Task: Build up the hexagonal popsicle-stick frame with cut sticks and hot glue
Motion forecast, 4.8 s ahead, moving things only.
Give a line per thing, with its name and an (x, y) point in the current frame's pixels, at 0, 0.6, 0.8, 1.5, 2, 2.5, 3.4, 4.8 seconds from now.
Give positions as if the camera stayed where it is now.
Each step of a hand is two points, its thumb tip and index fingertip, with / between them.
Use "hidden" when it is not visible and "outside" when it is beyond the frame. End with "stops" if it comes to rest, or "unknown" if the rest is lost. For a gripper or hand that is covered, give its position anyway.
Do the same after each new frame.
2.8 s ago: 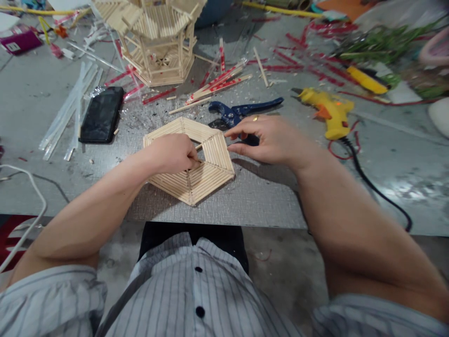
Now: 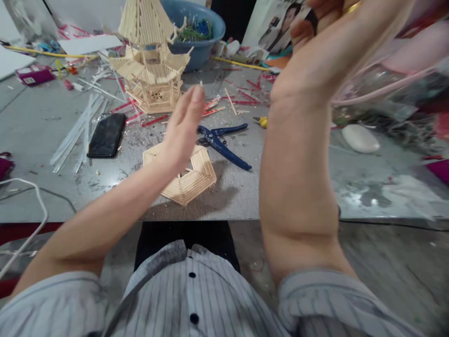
blue cutting pliers: (215, 139) (215, 139) (215, 137) (219, 128) stops
plain wooden stick: (183, 129) (183, 129) (183, 129) (183, 129) (183, 129) (184, 130) (185, 130) (208, 167)
left hand: (190, 86)/(198, 83) (303, 293)/(283, 284) (204, 161)/(202, 160) (173, 153)/(181, 143) (176, 141)/(183, 133) unknown
right hand: outside (266, 1)/(237, 11) (224, 136)/(223, 130) (225, 140)/(225, 136) (220, 144)/(212, 140) (217, 153)/(208, 152) (216, 154)/(209, 154) (213, 155)/(220, 162)

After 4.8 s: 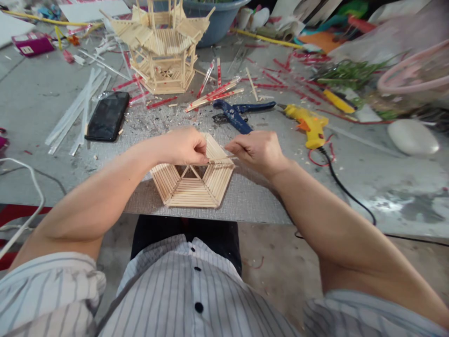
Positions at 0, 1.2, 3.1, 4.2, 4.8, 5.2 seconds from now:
hexagonal wooden stick frame: (192, 168) (192, 158) (194, 168) (196, 169) (196, 170) (194, 160)
plain wooden stick: (220, 158) (205, 155) (224, 144) (225, 145) (225, 147) (227, 142)
left hand: (203, 161)/(198, 163) (182, 153)/(180, 129) (180, 145)/(179, 135) (179, 138)/(183, 134) (188, 158)/(191, 128) (187, 149)/(191, 114)
right hand: (224, 145)/(230, 154) (217, 161)/(217, 155) (224, 145)/(222, 147) (222, 149)/(221, 145) (222, 149)/(222, 146) (225, 144)/(224, 139)

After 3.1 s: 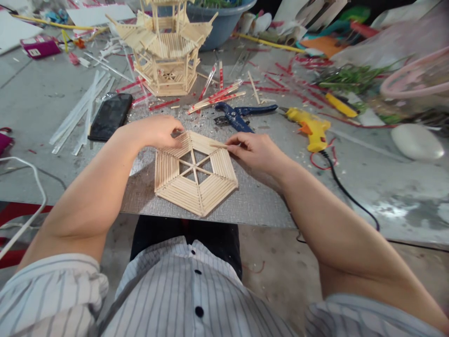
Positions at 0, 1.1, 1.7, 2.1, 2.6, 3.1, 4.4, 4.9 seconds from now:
hexagonal wooden stick frame: (195, 169) (197, 171) (197, 171) (196, 162) (196, 120) (209, 135) (214, 104) (215, 102)
plain wooden stick: (226, 146) (227, 147) (227, 149) (229, 144) (244, 126) (255, 119) (266, 113) (266, 114)
left hand: (182, 147)/(181, 136) (181, 140)/(185, 136) (190, 159)/(193, 130) (189, 150)/(194, 116) (177, 109)/(170, 66) (180, 114)/(186, 113) (175, 97)/(181, 89) (177, 101)/(179, 85)
right hand: (226, 147)/(223, 149) (224, 151)/(223, 147) (224, 151)/(224, 148) (226, 146)/(226, 141) (232, 132)/(231, 134) (243, 123)/(241, 130) (254, 114)/(247, 121) (254, 115)/(247, 121)

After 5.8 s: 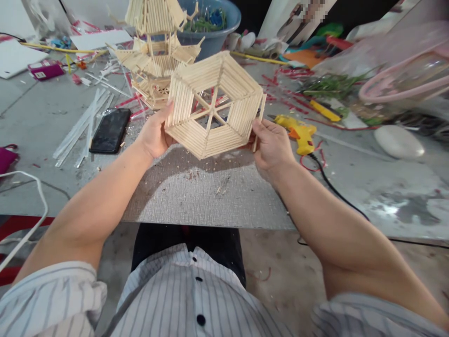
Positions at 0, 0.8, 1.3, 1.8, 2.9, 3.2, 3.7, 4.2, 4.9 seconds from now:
hexagonal wooden stick frame: (213, 108) (202, 126) (201, 127) (201, 128) (202, 116) (212, 109) (210, 131) (207, 132) (205, 133)
plain wooden stick: (259, 122) (249, 122) (247, 123) (248, 124) (252, 125) (256, 123) (257, 121) (256, 122) (253, 124)
left hand: (174, 99)/(187, 108) (156, 93)/(176, 110) (156, 92)/(179, 107) (164, 96)/(179, 110) (156, 93)/(173, 108) (170, 102)/(183, 109) (183, 112)/(192, 122) (176, 104)/(187, 114) (170, 102)/(183, 112)
right hand: (250, 119)/(243, 129) (241, 127)/(232, 136) (240, 128)/(231, 136) (240, 127)/(231, 134) (243, 122)/(235, 131) (248, 120)/(240, 129) (248, 120)/(242, 129) (245, 120)/(239, 128) (243, 122)/(237, 130)

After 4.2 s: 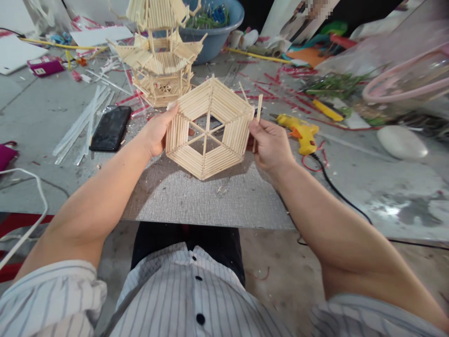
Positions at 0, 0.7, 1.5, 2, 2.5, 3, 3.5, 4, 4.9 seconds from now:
hexagonal wooden stick frame: (208, 130) (206, 131) (205, 130) (204, 132) (203, 134) (201, 136) (196, 142) (195, 155) (192, 175)
plain wooden stick: (257, 121) (255, 123) (252, 125) (250, 126) (250, 127) (247, 129) (245, 132) (247, 127) (222, 143)
left hand: (177, 101)/(188, 112) (170, 100)/(184, 110) (169, 97)/(185, 109) (175, 102)/(183, 110) (177, 106)/(184, 115) (179, 113)/(182, 120) (178, 114)/(181, 118) (185, 123)/(189, 134) (189, 143)/(183, 142)
right hand: (247, 118)/(240, 126) (245, 120)/(238, 129) (242, 122)/(235, 132) (241, 124)/(235, 136) (240, 125)/(232, 134) (236, 128)/(235, 142) (237, 129)/(233, 149) (239, 126)/(229, 141) (219, 147)/(221, 151)

